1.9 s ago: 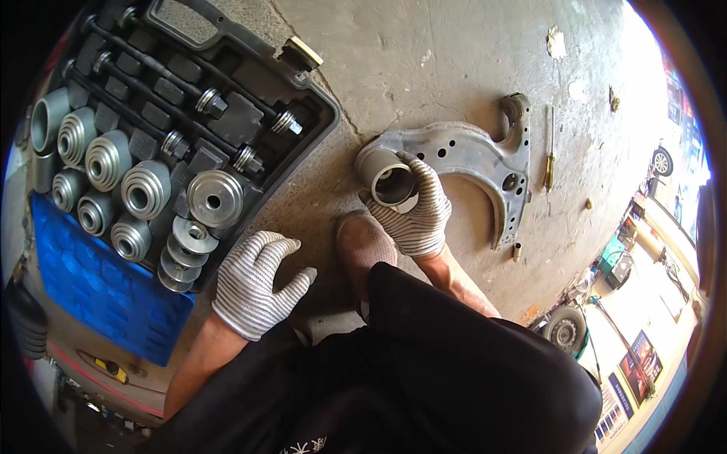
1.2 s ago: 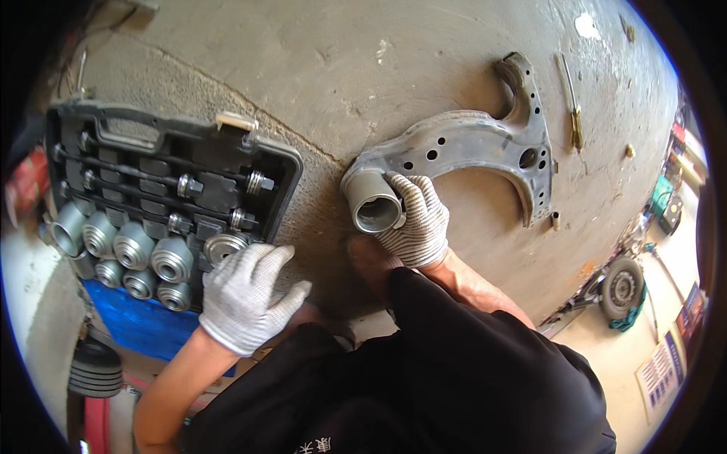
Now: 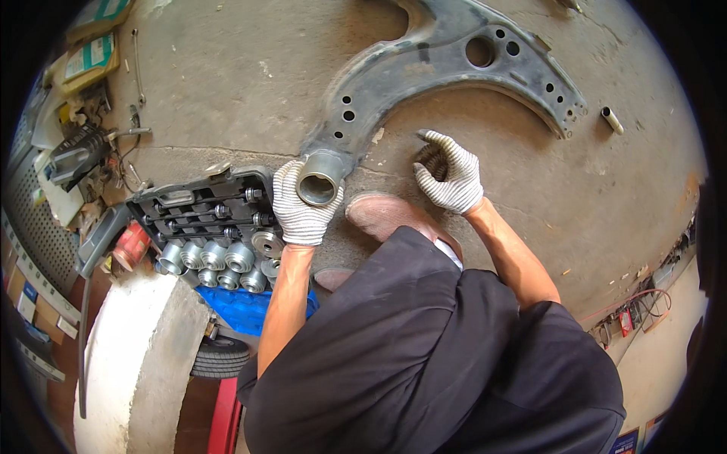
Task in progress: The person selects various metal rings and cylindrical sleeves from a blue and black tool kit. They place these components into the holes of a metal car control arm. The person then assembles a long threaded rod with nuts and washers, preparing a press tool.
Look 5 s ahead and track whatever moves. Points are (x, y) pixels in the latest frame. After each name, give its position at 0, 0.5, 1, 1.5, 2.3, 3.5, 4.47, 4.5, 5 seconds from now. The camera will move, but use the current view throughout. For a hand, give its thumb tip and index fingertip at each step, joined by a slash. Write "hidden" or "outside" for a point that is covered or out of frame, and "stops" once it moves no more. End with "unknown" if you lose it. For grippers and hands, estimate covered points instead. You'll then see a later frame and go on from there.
wide steel cylindrical sleeve: (319, 182) (329, 174) (348, 140) (340, 146) (221, 284) hidden hidden hidden hidden
narrower steel cylindrical sleeve: hidden hidden hidden hidden hidden hidden (204, 291) (204, 298) (264, 242)
left hand: (339, 184)/(307, 165) (344, 177)/(313, 157) (358, 158)/(313, 135) (345, 190)/(332, 179) (269, 284)/(258, 289) (274, 280)/(264, 283) (251, 285)/(239, 303) (246, 286)/(234, 308) (292, 226)/(239, 229)
right hand: (419, 168)/(419, 134) (424, 162)/(424, 130) (433, 157)/(422, 120) (363, 161)/(310, 125) (233, 282)/(208, 285) (217, 263)/(198, 262) (207, 289)/(186, 289) (206, 297)/(186, 299) (274, 268)/(236, 244)

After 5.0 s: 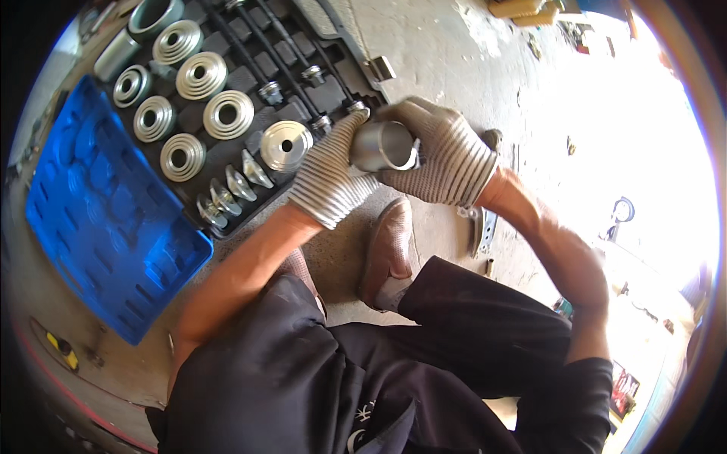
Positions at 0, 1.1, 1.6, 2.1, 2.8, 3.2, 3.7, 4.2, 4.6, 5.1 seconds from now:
narrower steel cylindrical sleeve: (383, 148) (418, 166) (415, 167) (397, 172) (395, 164) (390, 163) (401, 167) (414, 168) stops
left hand: (378, 165)/(364, 112) (382, 189)/(387, 164) (380, 202)/(379, 166) (368, 190)/(359, 163) (371, 181)/(363, 144) (368, 178)/(359, 142) (374, 185)/(369, 155) (382, 189)/(384, 154) (385, 193)/(386, 158) (375, 189)/(376, 176)
right hand: (384, 173)/(378, 117) (387, 193)/(417, 169) (384, 194)/(414, 169) (386, 198)/(418, 179) (392, 204)/(402, 188) (388, 205)/(397, 189) (388, 209)/(397, 193) (388, 217)/(394, 203) (395, 217)/(399, 208) (408, 221)/(416, 213)

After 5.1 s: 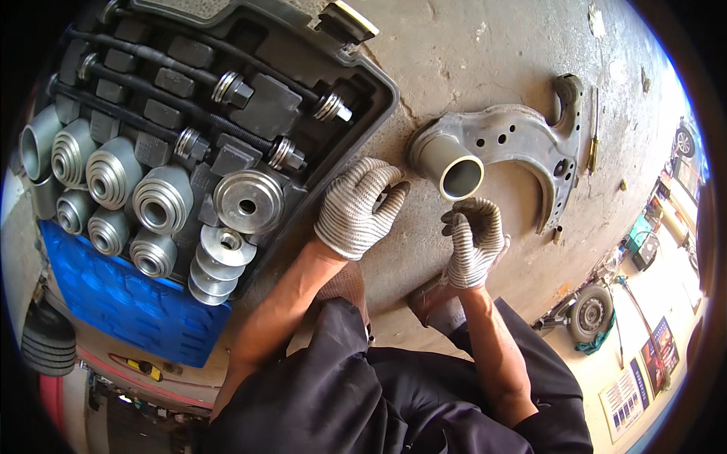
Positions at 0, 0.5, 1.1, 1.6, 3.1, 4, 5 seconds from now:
wide steel cylindrical sleeve: hidden hidden hidden hidden hidden (87, 120) (449, 257)
narrower steel cylindrical sleeve: (452, 169) (452, 169) (452, 169) (450, 152) hidden (414, 227) (440, 162)
left hand: (401, 189)/(398, 176) (387, 198)/(384, 177) (376, 202)/(371, 180) (358, 256)/(350, 247) (115, 226)/(100, 230) unknown
right hand: (453, 218)/(464, 206) (447, 213)/(456, 204) (386, 241)/(387, 227) (435, 159)/(476, 111) (384, 142)/(405, 66) (91, 140)/(90, 99) (455, 295)/(510, 175)

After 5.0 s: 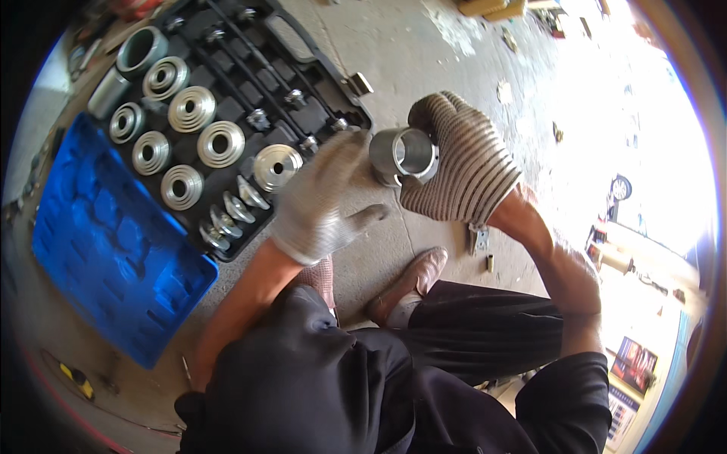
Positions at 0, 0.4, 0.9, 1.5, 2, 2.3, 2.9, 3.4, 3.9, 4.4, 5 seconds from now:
wide steel cylindrical sleeve: (404, 155) (419, 180) (413, 179) (407, 182) (404, 183) (407, 183) (399, 178) (391, 180) (389, 183) (387, 185) (373, 191)
narrower steel cylindrical sleeve: (391, 178) (393, 178) (384, 181) (379, 184) (377, 182) (378, 184) (351, 231) (356, 253) (353, 256) (349, 258) (345, 262)
left hand: (380, 207)/(365, 135) (394, 198)/(393, 157) (395, 197)/(397, 161) (394, 200)/(395, 160) (394, 187)/(395, 161) (390, 186)/(394, 160) (363, 246)/(347, 207) (365, 265)/(351, 227) (361, 266)/(349, 229) (360, 268)/(348, 232) (354, 264)/(345, 231)
right hand: (410, 180)/(421, 117) (415, 203)/(435, 165) (410, 199)/(428, 162) (390, 194)/(417, 167) (387, 193)/(417, 167) (390, 192)/(420, 164) (390, 188)/(410, 164) (379, 190)/(406, 163) (378, 189)/(402, 164) (378, 191)/(403, 168) (366, 195)/(393, 178)

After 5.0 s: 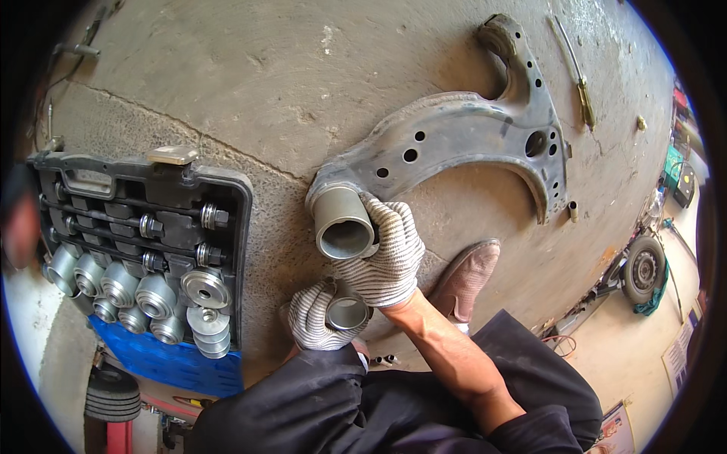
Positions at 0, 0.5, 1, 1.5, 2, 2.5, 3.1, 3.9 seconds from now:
wide steel cylindrical sleeve: (342, 225) (344, 223) (365, 200) (324, 255) stops
narrower steel cylindrical sleeve: (348, 311) (349, 311) (352, 296) (248, 332) (101, 305) stops
left hand: (365, 302)/(332, 284) (363, 304)/(337, 287) (371, 299)/(336, 278) (285, 327)/(215, 323) (104, 288)/(97, 296) (119, 282)/(107, 294) (127, 297)/(117, 297) (151, 310)/(140, 309)
right hand: (332, 238)/(361, 199) (332, 238)/(364, 198) (358, 222)/(387, 182) (248, 363)/(210, 324) (267, 346)/(234, 320) (274, 333)/(247, 309) (345, 307)/(323, 287) (394, 248)/(382, 225)

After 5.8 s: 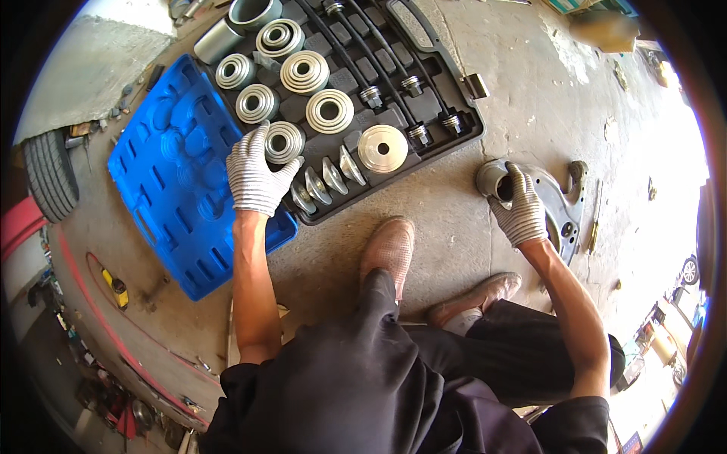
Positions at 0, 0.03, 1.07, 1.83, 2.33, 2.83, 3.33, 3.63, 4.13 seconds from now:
wide steel cylindrical sleeve: (500, 184) (501, 185) (502, 186) (485, 206) (473, 220) stops
right hand: (494, 197)/(510, 164) (494, 198)/(511, 164) (490, 197)/(511, 165) (475, 219)/(490, 191) (464, 233)/(477, 202) (462, 240)/(482, 200) (466, 240)/(485, 201) stops

